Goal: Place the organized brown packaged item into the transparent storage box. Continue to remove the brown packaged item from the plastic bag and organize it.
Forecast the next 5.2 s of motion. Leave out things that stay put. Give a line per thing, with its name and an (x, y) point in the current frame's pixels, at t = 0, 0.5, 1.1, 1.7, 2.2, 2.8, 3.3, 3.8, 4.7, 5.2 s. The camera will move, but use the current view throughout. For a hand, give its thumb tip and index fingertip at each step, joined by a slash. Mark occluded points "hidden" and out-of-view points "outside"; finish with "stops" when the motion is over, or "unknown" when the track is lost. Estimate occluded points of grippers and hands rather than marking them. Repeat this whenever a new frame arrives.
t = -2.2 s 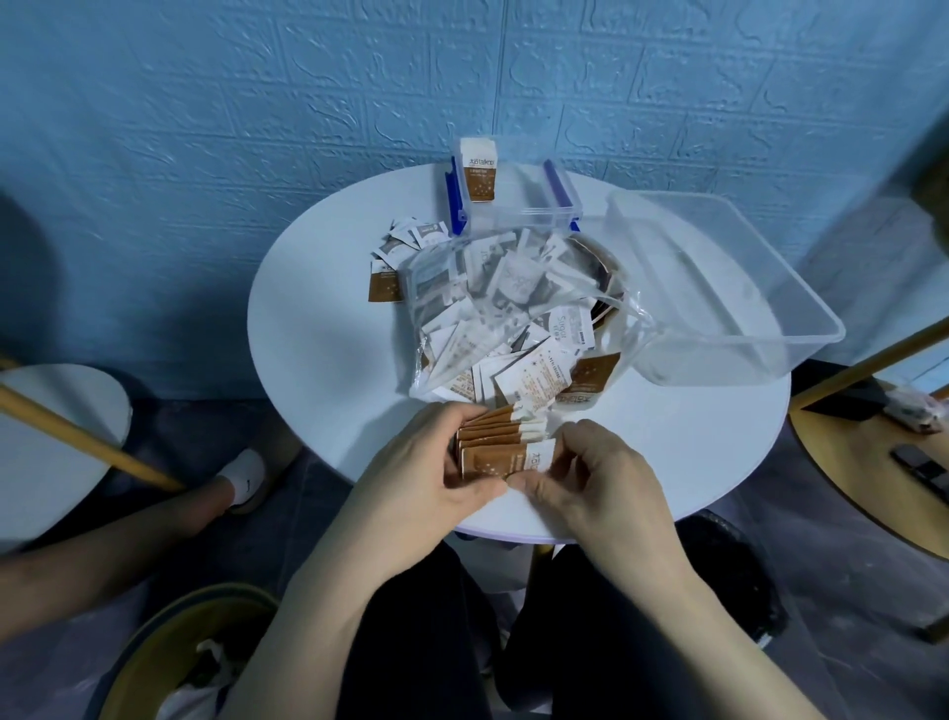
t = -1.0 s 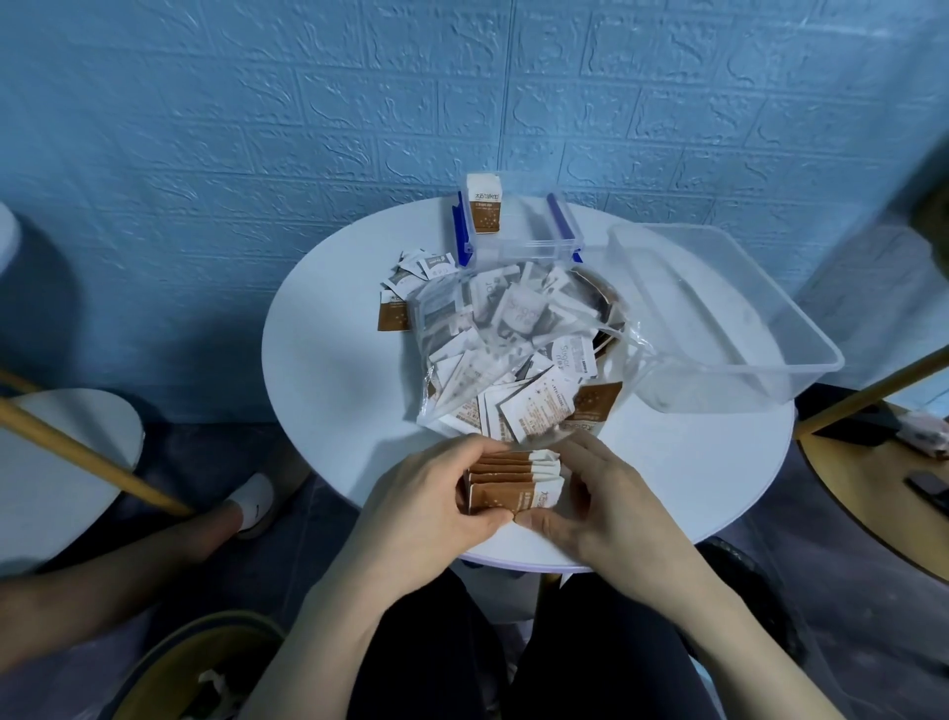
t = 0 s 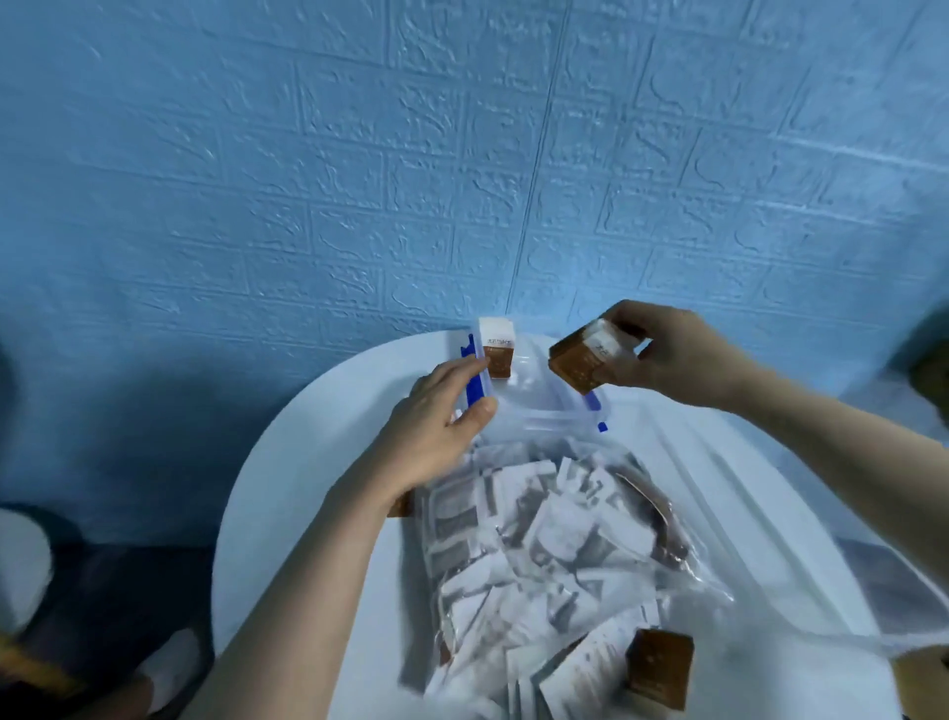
stack of brown and white packets: (587, 355) (503, 365) (504, 362) (503, 361) (503, 364) stops
left hand: (491, 398)/(487, 358) (493, 413)/(509, 384) (496, 418)/(510, 386) (499, 418)/(510, 386) (502, 419)/(510, 386) (479, 397)/(490, 365) outside (575, 719)/(583, 689) outside/(541, 706) outside
right hand: (600, 370)/(597, 341) (504, 368)/(490, 341) (489, 367)/(509, 370) (500, 379)/(509, 373) (505, 369)/(514, 361) (772, 612)/(768, 586) outside/(643, 664) outside outside outside

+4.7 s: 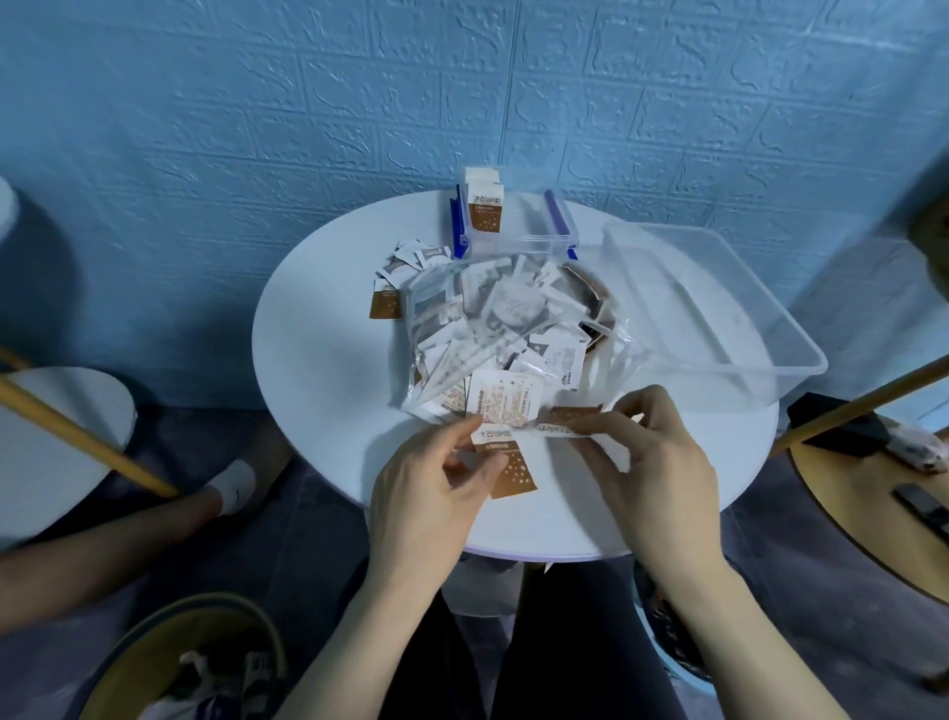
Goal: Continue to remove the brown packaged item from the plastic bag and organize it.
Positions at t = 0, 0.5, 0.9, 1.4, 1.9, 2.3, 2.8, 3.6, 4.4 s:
stack of brown and white packets: (506, 460) (494, 466) (484, 456) (501, 463) (463, 441) (446, 425) (441, 431) (444, 433) (482, 445)
left hand: (506, 454)/(485, 409) (481, 441)/(477, 406) (480, 444)/(460, 397) (520, 459)/(452, 379) (467, 454)/(461, 422) (450, 428)/(444, 421) (446, 436)/(436, 419) (450, 438)/(439, 420) (448, 439)/(458, 418)
right hand: (571, 439)/(571, 428) (489, 461)/(502, 464) (512, 460)/(488, 438) (533, 436)/(533, 365) (563, 442)/(564, 434) (524, 485)/(545, 460) (554, 392)/(579, 396) (525, 482)/(553, 436) (497, 453)/(490, 443)

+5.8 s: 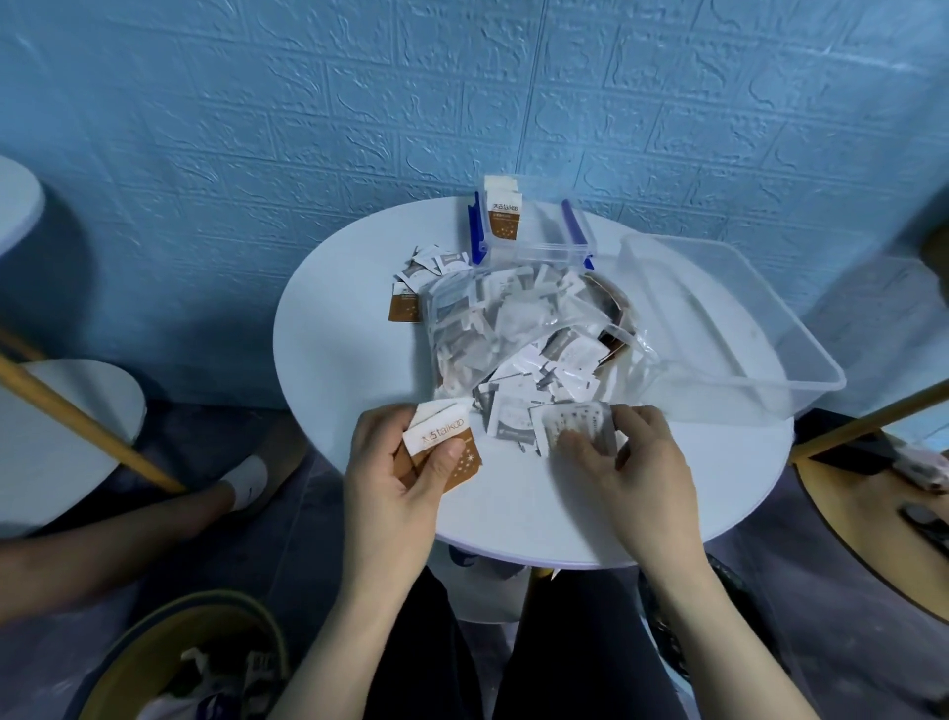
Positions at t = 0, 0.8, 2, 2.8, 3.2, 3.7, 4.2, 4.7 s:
stack of brown and white packets: (442, 445) (498, 469) (543, 481) (543, 487) (548, 495) (552, 478) (602, 217) (519, 214)
left hand: (451, 439)/(439, 410) (509, 470)/(498, 420) (548, 501)/(566, 402) (535, 516)/(548, 429) (540, 527)/(549, 443) (541, 511)/(543, 435) (533, 244)/(523, 202) (495, 235)/(506, 227)
right hand: (571, 430)/(594, 440) (551, 517)/(555, 438) (545, 512)/(563, 464) (544, 516)/(553, 460) (551, 529)/(552, 465) (549, 509)/(558, 450) (592, 258)/(603, 212) (524, 224)/(529, 198)

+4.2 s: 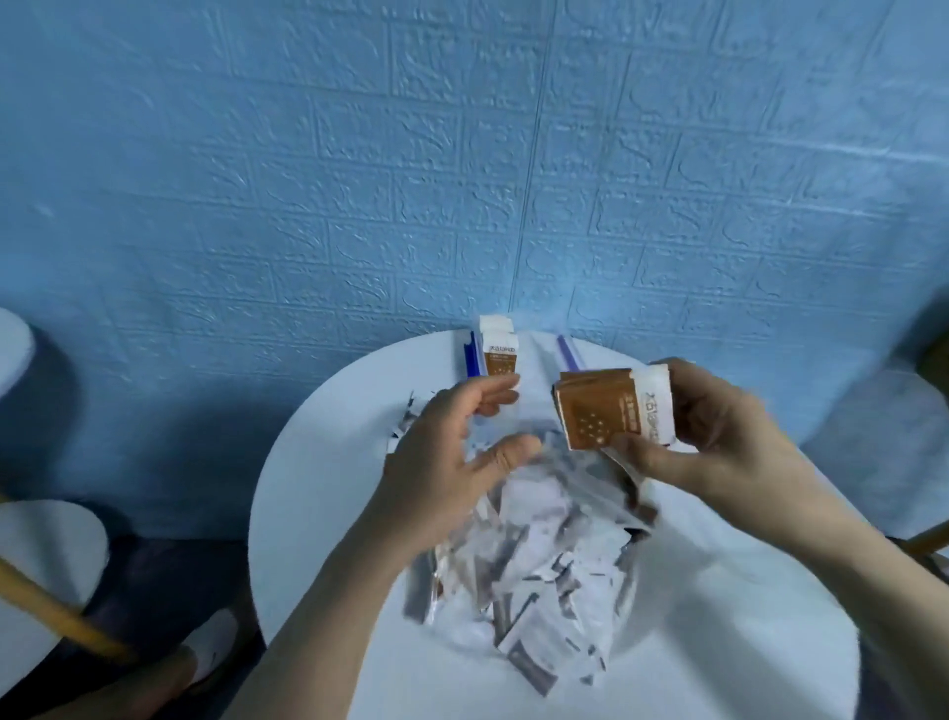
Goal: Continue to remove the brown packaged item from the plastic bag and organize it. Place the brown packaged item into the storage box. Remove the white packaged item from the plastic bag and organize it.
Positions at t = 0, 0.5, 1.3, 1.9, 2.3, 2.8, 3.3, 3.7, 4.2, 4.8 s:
stack of brown and white packets: (612, 408) (515, 356) (505, 365) stops
stack of white packets: hidden hidden hidden hidden hidden hidden hidden (549, 660) (554, 638) (554, 669)
left hand: (541, 441)/(525, 384) (495, 394)/(505, 377) (495, 394)/(507, 374) (497, 394)/(506, 377) (499, 396)/(507, 376) (496, 394)/(507, 373) (484, 384)/(487, 359) (486, 620)/(510, 602) (547, 674)/(518, 613) (526, 652)/(531, 624)
right hand: (606, 450)/(613, 406) (522, 368)/(525, 341) (505, 378)/(508, 303) (511, 383)/(495, 312) (508, 388)/(508, 370) (511, 390)/(512, 381) (533, 360)/(533, 321) (644, 709)/(630, 661) (565, 660)/(580, 669) (579, 660)/(581, 662)

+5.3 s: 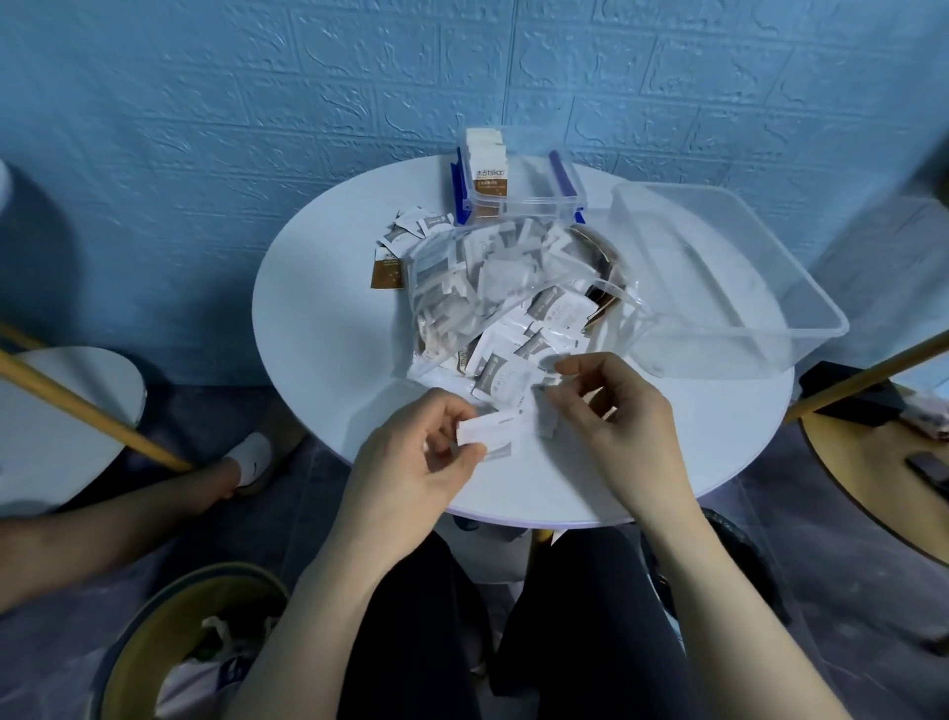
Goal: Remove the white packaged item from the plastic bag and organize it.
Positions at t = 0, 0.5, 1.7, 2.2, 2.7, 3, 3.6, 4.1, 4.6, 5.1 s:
stack of white packets: (488, 435) (463, 407) (499, 424) (507, 432) (510, 436) (466, 421) (479, 431) (523, 436) stops
left hand: (481, 446)/(480, 423) (451, 404)/(449, 417) (491, 422)/(473, 419) (523, 436)/(530, 376) (508, 443)/(502, 412) (465, 426)/(447, 404) (477, 444)/(470, 429) (518, 449)/(517, 420) (523, 453)/(524, 424) (515, 453)/(514, 408)
right hand: (548, 387)/(551, 370) (525, 386)/(539, 385) (546, 408)/(542, 410) (524, 432)/(526, 438) (538, 443)/(546, 443) (521, 455)/(548, 433) (558, 423)/(565, 419) (549, 403)/(531, 394) (545, 399)/(557, 367) (552, 446)/(556, 448)

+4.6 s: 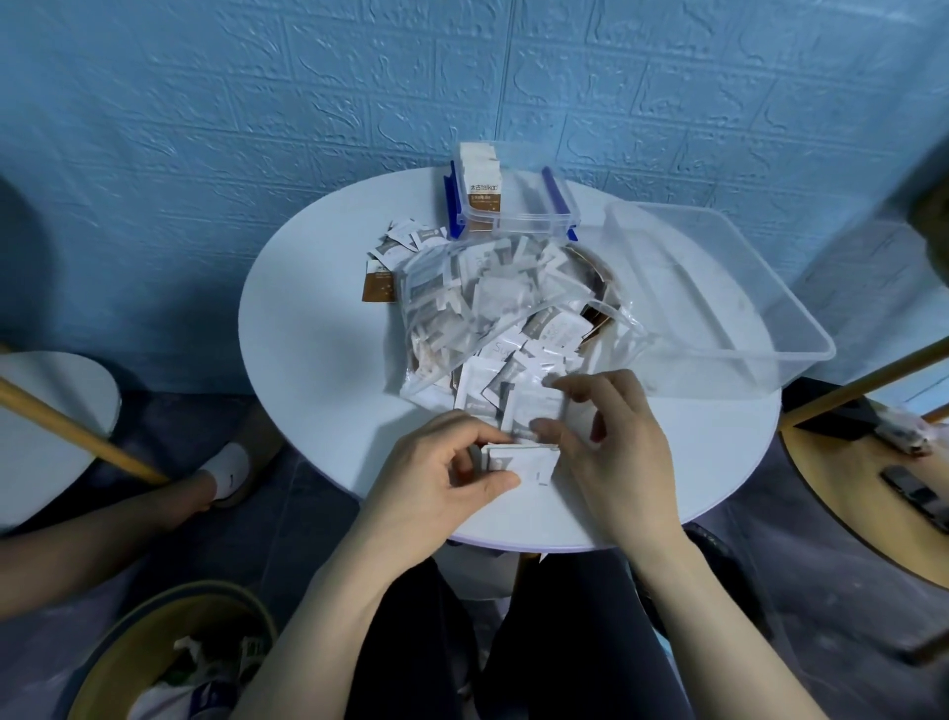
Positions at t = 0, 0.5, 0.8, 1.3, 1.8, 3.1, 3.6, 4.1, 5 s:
stack of white packets: (520, 462) (513, 462) (514, 459) (509, 453) (512, 454) (501, 450) (507, 446) (517, 454) (509, 458)
left hand: (518, 476)/(519, 446) (509, 476)/(510, 430) (511, 471)/(502, 437) (504, 466)/(495, 438) (509, 469)/(498, 405) (504, 463)/(500, 421) (504, 469)/(499, 399) (523, 469)/(518, 429) (508, 492)/(497, 391)
right hand: (540, 420)/(551, 387) (546, 468)/(551, 470) (536, 416)/(539, 393) (535, 398)/(545, 385) (542, 384)/(527, 378) (549, 414)/(533, 360) (538, 434)/(526, 432) (560, 459)/(546, 437) (542, 389)/(552, 392)

